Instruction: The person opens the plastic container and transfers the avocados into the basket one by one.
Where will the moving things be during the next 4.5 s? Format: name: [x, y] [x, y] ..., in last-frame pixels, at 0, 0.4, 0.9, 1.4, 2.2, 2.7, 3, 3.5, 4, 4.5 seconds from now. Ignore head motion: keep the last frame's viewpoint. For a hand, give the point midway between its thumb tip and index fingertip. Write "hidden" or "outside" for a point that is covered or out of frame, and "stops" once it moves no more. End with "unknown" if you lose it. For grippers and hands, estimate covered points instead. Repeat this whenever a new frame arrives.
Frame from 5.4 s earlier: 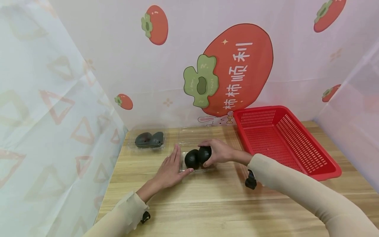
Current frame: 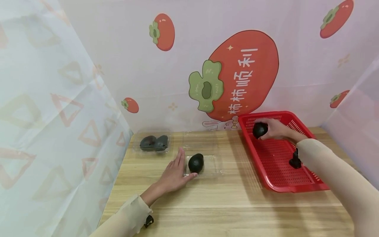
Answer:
dark avocado: [260, 130] [258, 133] [256, 135] [255, 137] stops
right hand: [257, 132] [255, 134] [252, 138] [250, 139] [251, 138] [251, 134] [251, 132] [252, 130] [247, 125] [241, 128]

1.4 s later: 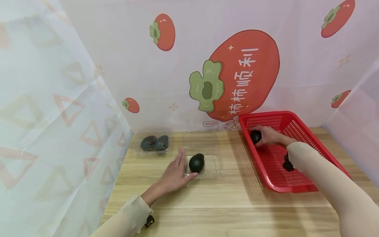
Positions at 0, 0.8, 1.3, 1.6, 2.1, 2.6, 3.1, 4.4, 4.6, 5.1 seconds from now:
right hand: [251, 139] [252, 138] [252, 134] [252, 132] [253, 130] [247, 125] [241, 128] [222, 139] [219, 141] [213, 147]

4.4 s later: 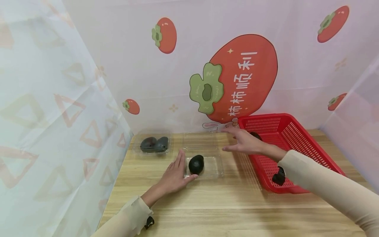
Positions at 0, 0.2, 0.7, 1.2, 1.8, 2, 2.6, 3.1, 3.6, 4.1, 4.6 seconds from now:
right hand: [221, 140] [219, 142] [213, 148] [208, 152] [203, 157] [201, 158] [197, 161] [193, 163] [193, 165] [197, 165] [198, 167]

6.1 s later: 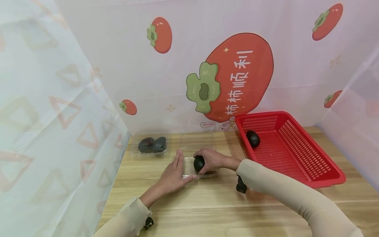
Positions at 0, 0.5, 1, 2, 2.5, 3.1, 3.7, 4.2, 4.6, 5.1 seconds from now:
dark avocado: [200, 165] [200, 161] [203, 155] [225, 135] [237, 133] [246, 132] [253, 130] [260, 128] [264, 127] [265, 127]
right hand: [196, 167] [195, 164] [197, 156] [221, 137] [232, 134] [242, 133] [250, 132] [256, 130] [260, 129] [261, 129]

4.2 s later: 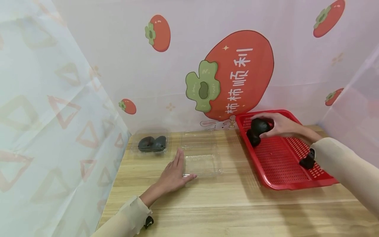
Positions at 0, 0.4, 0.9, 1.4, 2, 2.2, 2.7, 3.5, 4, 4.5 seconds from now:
dark avocado: [260, 127] [264, 126] [265, 126] [267, 128] [268, 130] [267, 131] [266, 132] [264, 134] stops
right hand: [257, 129] [260, 128] [261, 128] [263, 129] [264, 132] [263, 133] [263, 135] [262, 136] [262, 135] [260, 131]

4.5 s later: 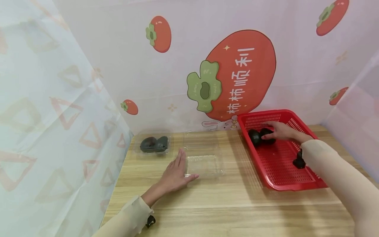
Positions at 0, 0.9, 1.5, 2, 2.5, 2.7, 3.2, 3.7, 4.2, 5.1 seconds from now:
right hand: [263, 132] [250, 123] [235, 132] [226, 145] [219, 159] [218, 161] [219, 162] [222, 161] [227, 158] [226, 154]

